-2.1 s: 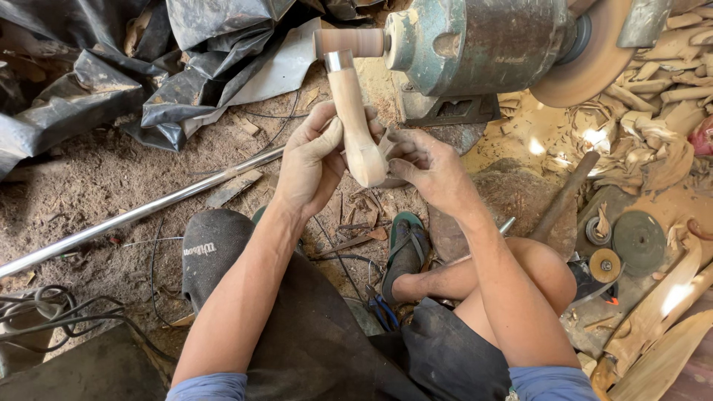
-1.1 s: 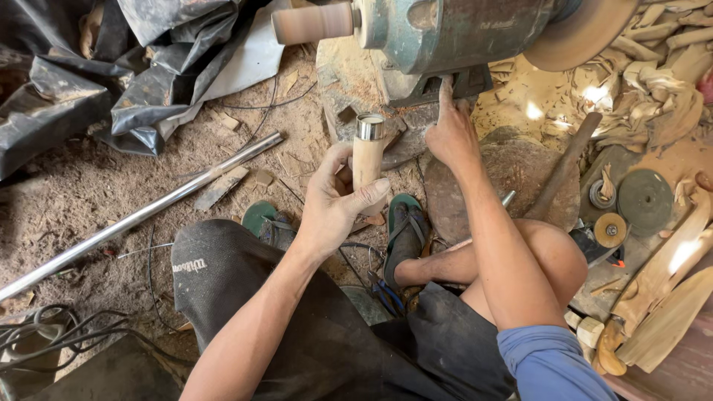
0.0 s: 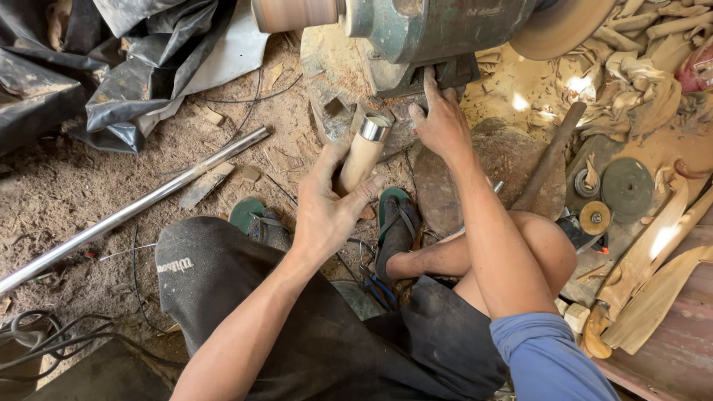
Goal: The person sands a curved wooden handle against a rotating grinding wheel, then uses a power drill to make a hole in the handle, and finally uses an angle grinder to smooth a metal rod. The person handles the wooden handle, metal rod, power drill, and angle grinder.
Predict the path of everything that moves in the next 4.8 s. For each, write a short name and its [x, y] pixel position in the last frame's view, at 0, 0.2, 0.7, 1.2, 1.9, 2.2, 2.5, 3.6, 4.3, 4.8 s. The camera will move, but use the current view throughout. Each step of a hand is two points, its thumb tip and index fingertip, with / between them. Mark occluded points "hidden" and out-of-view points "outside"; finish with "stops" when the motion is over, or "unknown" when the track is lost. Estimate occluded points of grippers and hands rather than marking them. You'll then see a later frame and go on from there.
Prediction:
curved wooden handle: [358, 165] [360, 163] [383, 151] [381, 183] [377, 173] [380, 162] [367, 163] [371, 164] [375, 177] [353, 167]
shiny metal ferrule ring: [374, 128] [379, 132] [405, 132] [402, 156] [406, 145] [403, 132] [387, 130] [330, 131] [329, 153] [326, 125]
left hand: [384, 182]/[359, 148] [382, 179]/[358, 150] [385, 175]/[373, 138] [406, 205]/[398, 193] [405, 194]/[402, 174] [399, 176]/[399, 154] [387, 171]/[376, 145] [329, 150]/[328, 115] [328, 171]/[319, 135] [332, 174]/[299, 114]
right hand: [412, 107]/[433, 66] [409, 121]/[411, 99] [417, 121]/[404, 121] [406, 133]/[400, 150] [408, 162]/[401, 133] [429, 128]/[405, 113] [426, 124]/[385, 119] [390, 195]/[346, 175] [367, 204]/[355, 178] [338, 202]/[356, 171]

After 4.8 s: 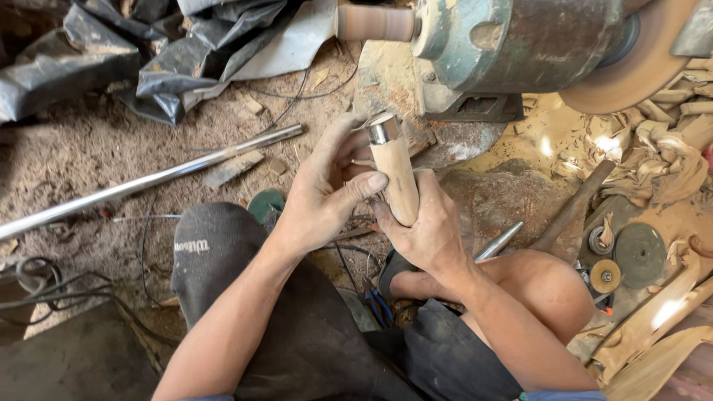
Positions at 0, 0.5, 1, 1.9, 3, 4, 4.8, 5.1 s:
curved wooden handle: [398, 178] [387, 188] [396, 199] [401, 196] [409, 196] [396, 197] [383, 170] [397, 183]
shiny metal ferrule ring: [383, 130] [368, 140] [376, 170] [339, 159] [386, 158] hidden [379, 121] [430, 153]
left hand: [381, 182]/[363, 114] [343, 136]/[369, 117] [371, 183]/[385, 137] [333, 134]/[334, 113] [379, 174]/[386, 153] [364, 138]/[357, 170] [380, 175]/[383, 121] [397, 176]/[420, 157]
right hand: [374, 209]/[400, 183] [378, 209]/[405, 184] [379, 219]/[396, 189] [389, 220]/[393, 194] [386, 222]/[392, 185] [406, 198]/[413, 185] [367, 213]/[397, 164] [449, 179]/[451, 130]

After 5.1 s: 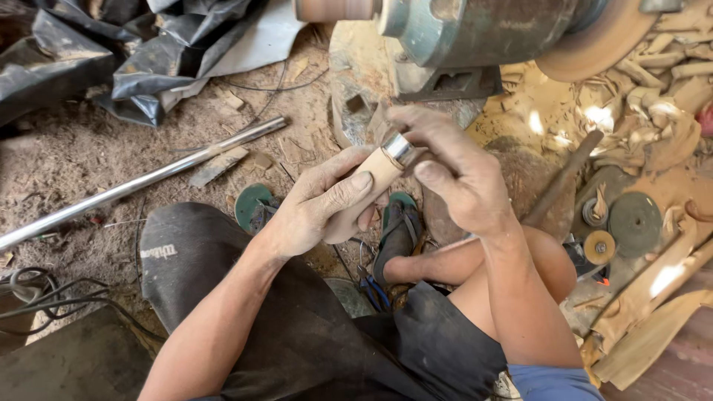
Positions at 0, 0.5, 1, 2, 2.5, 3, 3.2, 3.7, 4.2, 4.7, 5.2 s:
curved wooden handle: [370, 182] [372, 181] [367, 183] [364, 192] [374, 184] [374, 189] [367, 186] [369, 177] [384, 182] [386, 188] [388, 179]
shiny metal ferrule ring: [399, 148] [400, 159] [403, 159] [399, 173] [397, 166] [403, 169] [368, 141] [338, 135] [339, 146] [343, 158] [364, 137]
left hand: [367, 175]/[392, 153] [372, 176]/[389, 167] [376, 189]/[386, 159] [374, 200]/[379, 170] [381, 206]/[375, 168] [381, 194]/[390, 175] [368, 176]/[368, 129] [315, 150]/[321, 111] [326, 156]/[339, 122] [342, 167]/[342, 133] [344, 174]/[334, 106]
right hand: [420, 173]/[417, 123] [397, 174]/[394, 137] [406, 173]/[404, 145] [404, 187]/[403, 167] [405, 187]/[401, 138] [403, 181]/[395, 155] [429, 146]/[405, 107] [366, 217]/[372, 178] [368, 213]/[376, 188] [374, 220]/[372, 195] [371, 223]/[364, 196]

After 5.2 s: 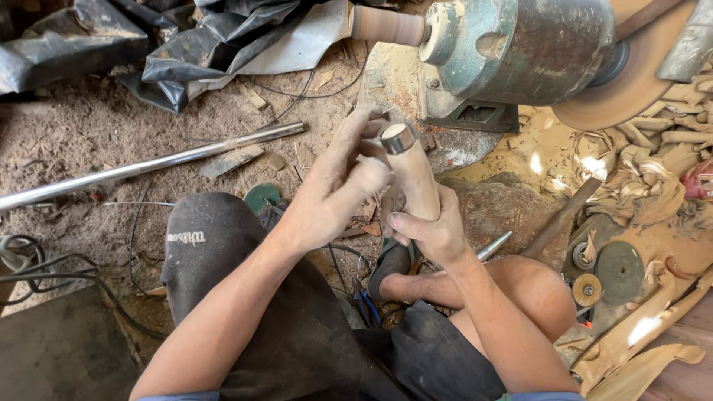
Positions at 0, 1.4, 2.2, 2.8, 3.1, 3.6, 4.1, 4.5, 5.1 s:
curved wooden handle: [416, 182] [408, 198] [397, 176] [404, 168] [408, 167] [379, 165] [499, 162] [480, 142] [468, 116]
shiny metal ferrule ring: [398, 138] [405, 137] [382, 114] [391, 111] [398, 113] [395, 109] [511, 171] [487, 151] [474, 125]
left hand: [387, 168]/[381, 102] [415, 195]/[388, 109] [375, 157]/[387, 147] [381, 150]/[392, 150] [382, 147]/[397, 149] [399, 156]/[395, 136] [474, 150]/[491, 153] [479, 146]/[483, 142] [490, 149]/[496, 139]
right hand: [395, 222]/[389, 195] [425, 185]/[370, 193] [424, 164]/[374, 177] [433, 161]/[380, 178] [431, 163]/[385, 186] [488, 268]/[458, 266] [497, 303]/[477, 283] [498, 319]/[485, 303] [502, 376]/[493, 358]

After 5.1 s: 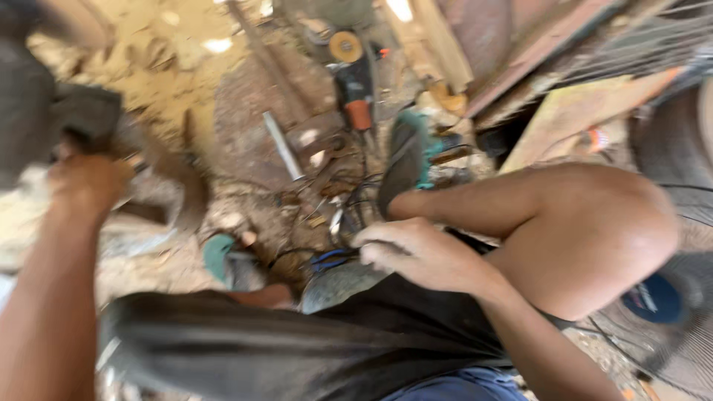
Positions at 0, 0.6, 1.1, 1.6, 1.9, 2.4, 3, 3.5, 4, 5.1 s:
curved wooden handle: [123, 169] [277, 153] [326, 146] [341, 153] [334, 132] hidden hidden hidden hidden hidden
shiny metal ferrule ring: [138, 164] [255, 162] [252, 129] [254, 134] [266, 124] hidden hidden hidden hidden hidden
black smartphone: [494, 141] [494, 141] [494, 141] [602, 178] [635, 138] [207, 138] [218, 190] [215, 191] [209, 202] [226, 193]
left hand: [174, 151]/[166, 139] [267, 181]/[265, 163] [292, 149]/[279, 131] [314, 144]/[296, 131] [304, 132]/[281, 120] outside/[185, 80] [66, 188]/[200, 147] [96, 174]/[217, 136] [124, 176]/[241, 141] [163, 177]/[259, 147]
right hand: [371, 253]/[361, 247] [405, 183]/[398, 195] [527, 227]/[519, 234] [511, 233]/[507, 233] [530, 205]/[537, 209] [264, 213]/[251, 194] [252, 257]/[223, 213] [258, 274]/[232, 207] [275, 230]/[251, 198] [269, 186]/[261, 171]

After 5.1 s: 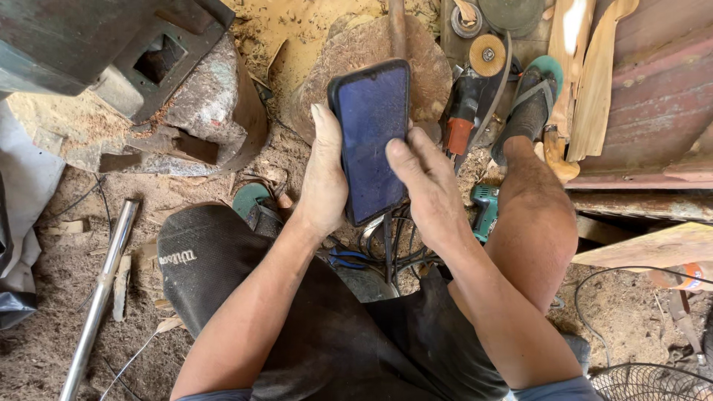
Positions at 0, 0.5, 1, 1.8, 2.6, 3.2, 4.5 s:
black smartphone: [372, 141] [350, 131] [351, 133] [674, 283] [594, 261] stops
left hand: [313, 108]/[391, 109] [278, 94]/[376, 97] [275, 98]/[367, 97] [620, 212]/[606, 212] [451, 196]/[451, 195] [410, 209]/[405, 208] [394, 223]/[393, 221]
right hand: [395, 148]/[379, 133] [368, 177]/[375, 125] [397, 173]/[379, 125] [660, 312]/[651, 299] [561, 266]/[568, 261] [506, 188]/[511, 181] [593, 147]/[594, 119]

